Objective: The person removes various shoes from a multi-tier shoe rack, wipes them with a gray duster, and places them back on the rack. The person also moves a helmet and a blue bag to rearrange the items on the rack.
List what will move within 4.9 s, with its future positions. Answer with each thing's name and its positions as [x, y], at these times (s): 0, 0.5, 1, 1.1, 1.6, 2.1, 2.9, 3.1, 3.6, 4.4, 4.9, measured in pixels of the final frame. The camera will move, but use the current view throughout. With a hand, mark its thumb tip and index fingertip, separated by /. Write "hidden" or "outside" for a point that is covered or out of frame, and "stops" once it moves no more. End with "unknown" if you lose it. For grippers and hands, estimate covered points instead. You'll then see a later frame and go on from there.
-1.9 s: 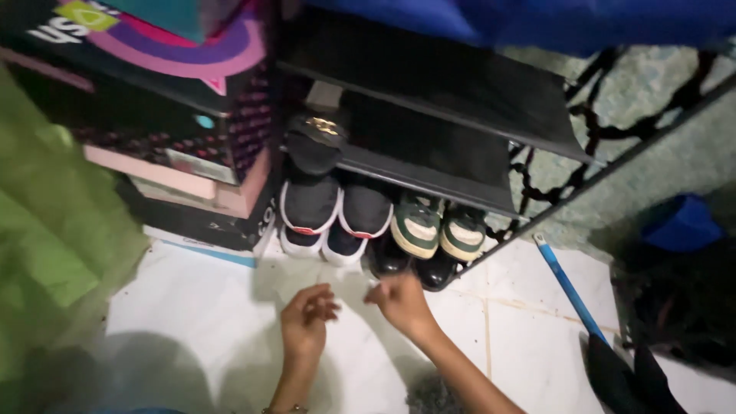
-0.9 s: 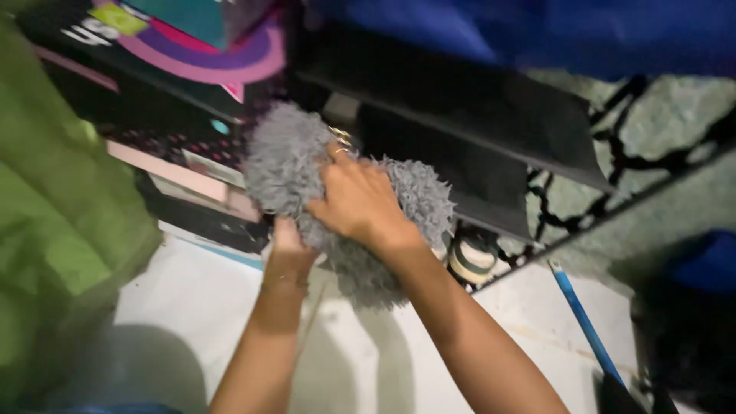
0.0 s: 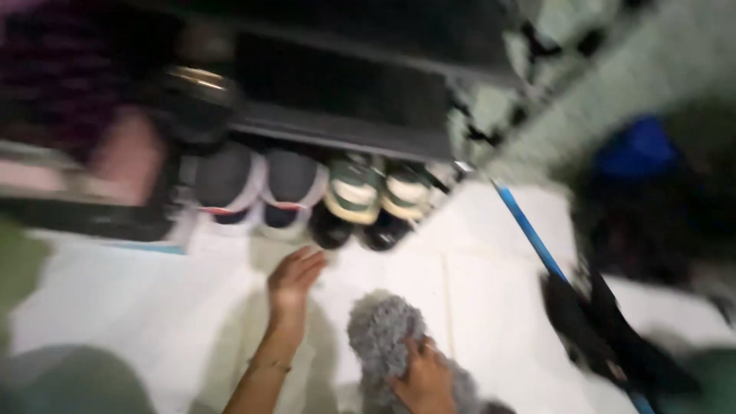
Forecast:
gray fluffy duster: [397, 345] [445, 380] [445, 380] [445, 380] [445, 380] [445, 380] [457, 324] [433, 324] [418, 320] [458, 336] [384, 371]
black sandal with gold chain: hidden outside outside outside outside [507, 353] [355, 319] [351, 331] [348, 340] [369, 296] [326, 272]
left hand: [296, 258]/[309, 248] [416, 388]/[420, 367] [404, 409]/[409, 382] [403, 406]/[407, 378] [393, 387]/[399, 369] [446, 405]/[434, 310] [349, 346]/[352, 325] [344, 352]/[355, 328] [350, 359]/[359, 325] [361, 327]/[357, 297] [304, 285]/[338, 284]
right hand: [391, 380]/[409, 332] outside outside outside outside [521, 387]/[538, 367] [460, 367]/[458, 334] [456, 355]/[452, 321] [454, 364]/[450, 337] [464, 327]/[458, 314] [427, 394]/[404, 362]

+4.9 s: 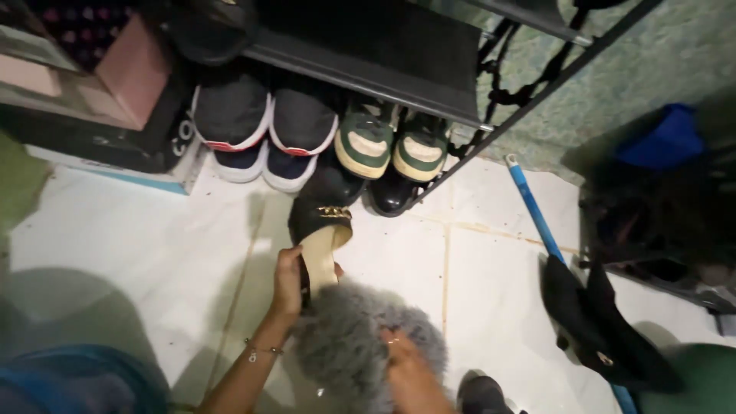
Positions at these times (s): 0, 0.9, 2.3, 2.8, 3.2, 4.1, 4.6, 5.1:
gray fluffy duster: [366, 343] [369, 295] [387, 306] [395, 387] stops
black sandal with gold chain: [321, 236] [345, 218] [286, 235] [320, 301] [297, 231] [299, 41] [295, 42] [283, 41]
left hand: [298, 245]/[332, 250] [315, 248]/[317, 237] [297, 237]/[310, 228] [323, 280]/[301, 267] [260, 198]/[212, 122] [153, 202]/[124, 167] [178, 203]/[148, 167] [199, 210]/[174, 175]
right hand: [405, 370]/[386, 337] [363, 324]/[368, 313] [377, 338]/[391, 310] [383, 270]/[376, 266] [372, 287]/[362, 267] [324, 76]/[322, 74] [320, 75]/[329, 80] [286, 95]/[320, 91]

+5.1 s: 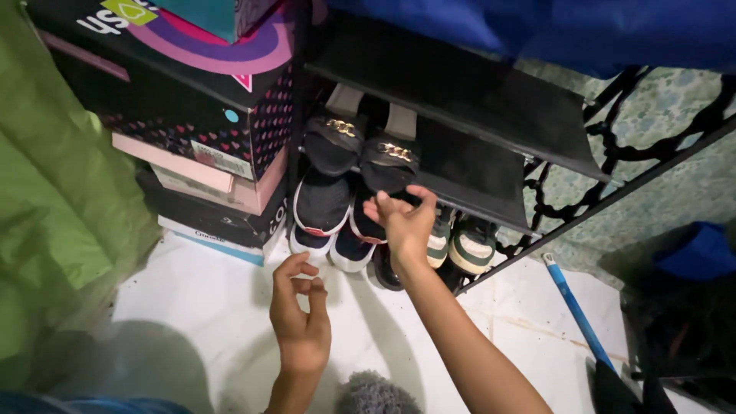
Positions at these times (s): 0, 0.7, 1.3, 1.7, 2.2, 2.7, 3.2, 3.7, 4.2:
gray and yellow child's sneaker: outside outside outside outside outside [451, 412] [434, 385] [425, 367] [405, 359]
gray and yellow child's sneaker: hidden hidden outside outside outside outside [492, 413] [483, 386] [438, 367]
left hand: [317, 286]/[305, 256] [397, 350]/[395, 325] outside outside outside [419, 369]/[457, 386] [405, 350]/[447, 371] [399, 338]/[430, 345] [410, 355]/[430, 355]
right hand: [383, 193]/[408, 189] outside/[398, 411] outside outside outside outside [502, 380]/[508, 352] [498, 399]/[489, 362] [460, 389]/[457, 353]

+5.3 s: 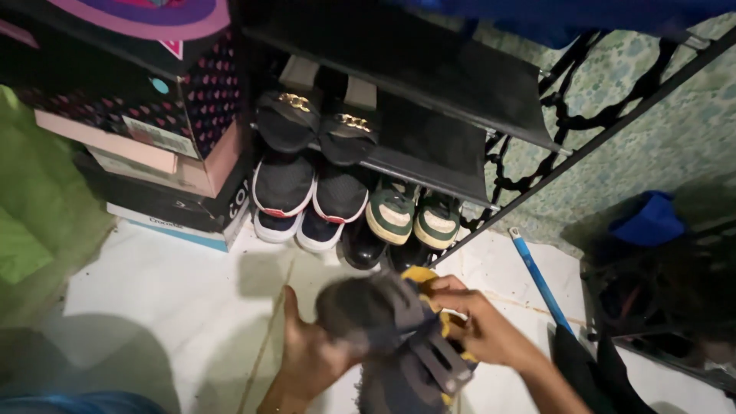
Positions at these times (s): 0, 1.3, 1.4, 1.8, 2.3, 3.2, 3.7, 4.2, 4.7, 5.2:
gray and yellow child's sneaker: [370, 308] [398, 146] [402, 138] [412, 133] [405, 132] stops
gray and yellow child's sneaker: [416, 374] [448, 179] [449, 166] [450, 158] [456, 140] [453, 146] stops
left hand: [292, 291]/[355, 282] [361, 156]/[375, 155] [372, 162]/[369, 147] [414, 167]/[387, 138] [387, 175]/[375, 149] [329, 313]/[321, 279] [314, 253]/[305, 222] [334, 229]/[326, 211] [321, 264]/[309, 246] [325, 252]/[312, 233]
right hand: [432, 334]/[415, 314] [439, 124]/[442, 111] [436, 117]/[439, 103] [443, 107]/[451, 90] [441, 186]/[469, 149] [372, 363]/[374, 317] [371, 371]/[379, 327] [382, 374]/[385, 327] [369, 353]/[381, 320] [363, 253]/[357, 251]

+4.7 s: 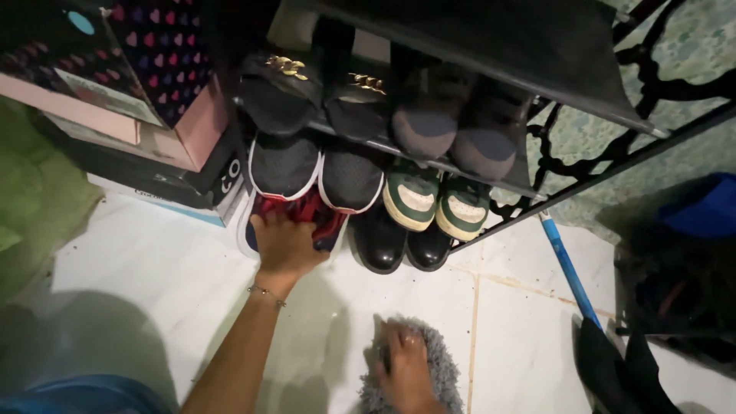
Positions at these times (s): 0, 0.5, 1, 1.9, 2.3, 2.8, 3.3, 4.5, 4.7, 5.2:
gray fluffy duster: [412, 368] [412, 368] [412, 368] [412, 368] [412, 368] [416, 389] [404, 359] [412, 348] [348, 330] [483, 237]
left hand: [324, 255]/[312, 234] [328, 243]/[315, 220] [332, 232]/[319, 213] [285, 232]/[246, 209] [286, 218]/[274, 197] [305, 282]/[294, 265] [297, 333]/[293, 319] [256, 323]/[248, 319] [352, 293]/[349, 275] [398, 288]/[407, 263]
right hand: [372, 354]/[387, 319] [373, 242]/[367, 239] [390, 221]/[375, 224] [332, 255]/[321, 249] [340, 238]/[335, 238] [394, 370]/[425, 333] outside/[440, 368] [408, 397]/[438, 390] [359, 371]/[367, 356] [489, 273]/[503, 263]

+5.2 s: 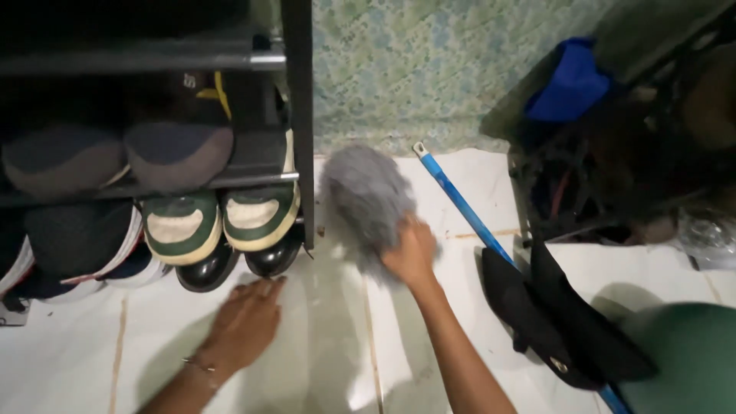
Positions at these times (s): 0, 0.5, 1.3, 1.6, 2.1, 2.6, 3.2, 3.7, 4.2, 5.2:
gray fluffy duster: [370, 207] [382, 302] [472, 350] outside outside stops
pair of black pointed heels: [558, 316] [558, 316] [558, 316] [558, 316] [573, 326] [482, 362] [311, 392] [320, 383] [312, 381] outside
left hand: [276, 310]/[279, 279] [270, 323]/[272, 291] [322, 374]/[325, 350] [350, 405]/[355, 378] [318, 393]/[324, 365] [321, 349]/[328, 331] [275, 392]/[271, 375] [272, 402]/[267, 379] outside/[228, 401] outside
right hand: [384, 245]/[396, 228] [427, 311]/[415, 301] outside/[480, 385] outside [551, 280]/[554, 293] [437, 374]/[446, 392] outside/[334, 399] outside outside outside

